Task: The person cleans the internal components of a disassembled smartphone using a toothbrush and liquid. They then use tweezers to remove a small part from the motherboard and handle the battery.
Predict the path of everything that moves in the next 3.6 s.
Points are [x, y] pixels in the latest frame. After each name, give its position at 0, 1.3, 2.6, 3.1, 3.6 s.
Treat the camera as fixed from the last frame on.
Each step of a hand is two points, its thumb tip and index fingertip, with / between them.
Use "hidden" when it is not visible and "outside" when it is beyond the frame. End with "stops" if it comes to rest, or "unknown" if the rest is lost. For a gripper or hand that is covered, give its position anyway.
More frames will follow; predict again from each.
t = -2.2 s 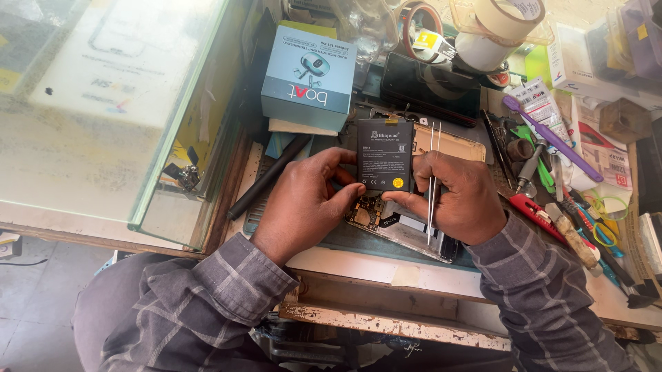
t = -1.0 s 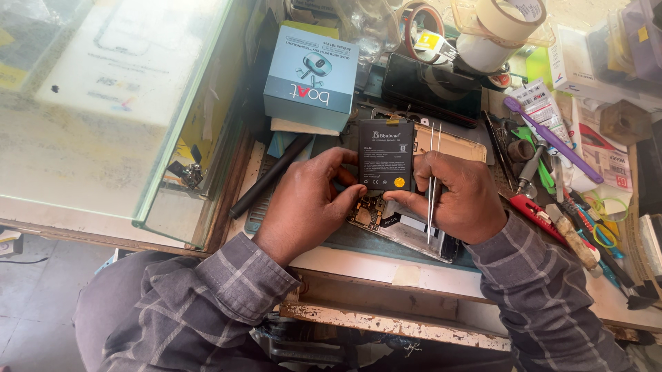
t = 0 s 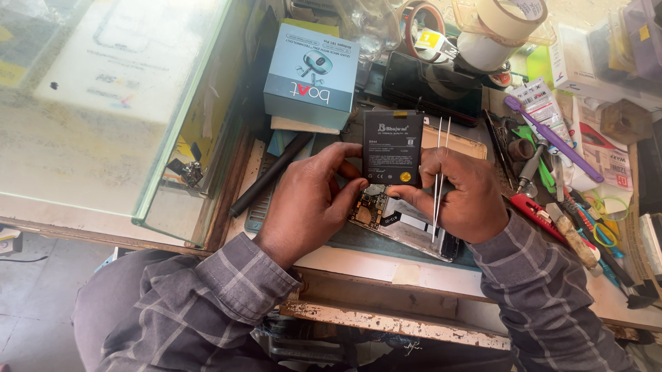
left hand: [363, 182]/[365, 152] [366, 181]/[361, 170] [358, 176]/[361, 164] stops
right hand: [395, 199]/[431, 184] [410, 178]/[434, 185] [404, 184]/[431, 186] [398, 196]/[433, 188] [397, 200]/[432, 186]

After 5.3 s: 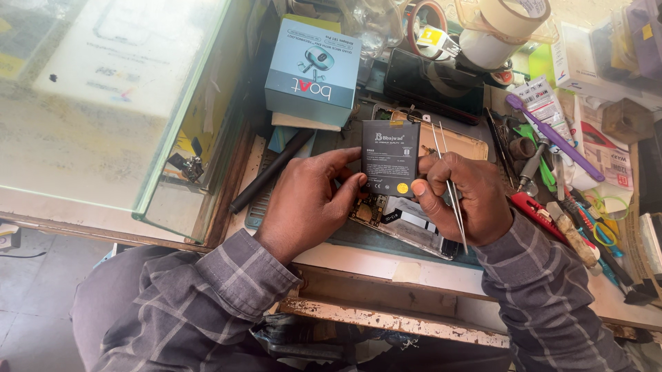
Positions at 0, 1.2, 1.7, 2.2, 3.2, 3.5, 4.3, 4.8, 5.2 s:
black phone battery: [390, 158] [390, 157] [389, 154] [389, 155] [401, 170] [403, 177] [400, 168] [394, 167] [394, 166]
metal tweezers: [450, 187] [450, 186] [447, 183] [443, 185] [489, 159] [473, 169] [463, 171] [465, 189] [461, 185]
left hand: [362, 178]/[362, 150] [362, 177]/[362, 150] [361, 176]/[361, 151] [370, 181]/[365, 153] [375, 186]/[365, 179] [378, 194]/[369, 186] [374, 188]/[365, 187] [368, 182]/[367, 177] [366, 181]/[368, 167]
right hand: [414, 186]/[438, 190] [414, 183]/[439, 187] [414, 182]/[437, 184] [402, 188]/[435, 185] [462, 152]/[460, 148] [439, 163]/[437, 156] [426, 169]/[421, 156] [425, 169]/[414, 174] [422, 167]/[412, 172]

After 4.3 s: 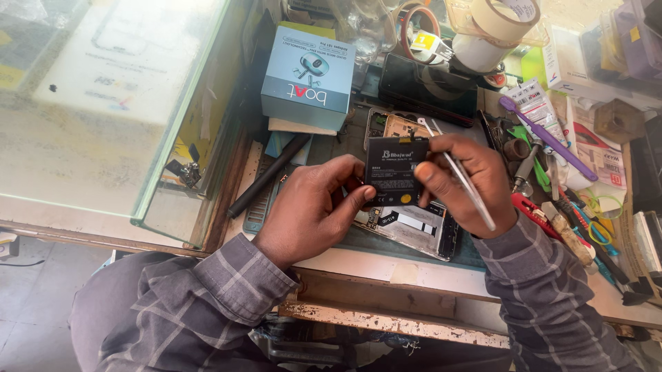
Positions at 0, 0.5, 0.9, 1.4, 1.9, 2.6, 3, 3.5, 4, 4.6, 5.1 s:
black phone battery: [396, 170] [390, 169] [390, 169] [391, 167] [391, 169] [373, 161] [381, 176] [382, 176] [381, 176] [387, 168] [386, 169]
metal tweezers: [458, 173] [461, 190] [456, 186] [451, 185] [433, 187] [454, 177] [452, 179] [453, 180] [455, 180] [458, 173] [458, 174]
left hand: [371, 190]/[362, 190] [365, 185]/[364, 180] [363, 184]/[365, 170] [364, 184]/[366, 164] [367, 176]/[379, 170] [359, 169]/[375, 166] [367, 184]/[374, 171] [372, 193]/[374, 168] [371, 188]/[373, 173] [363, 179]/[365, 186] [364, 180]/[365, 185]
right hand: [422, 171]/[416, 158] [421, 171]/[411, 176] [418, 169]/[409, 174] [416, 171]/[414, 177] [389, 200]/[398, 173] [396, 182]/[427, 169] [406, 177]/[431, 175] [408, 175]/[435, 176] [411, 173]/[435, 175] [414, 164]/[439, 168] [415, 165]/[440, 169]

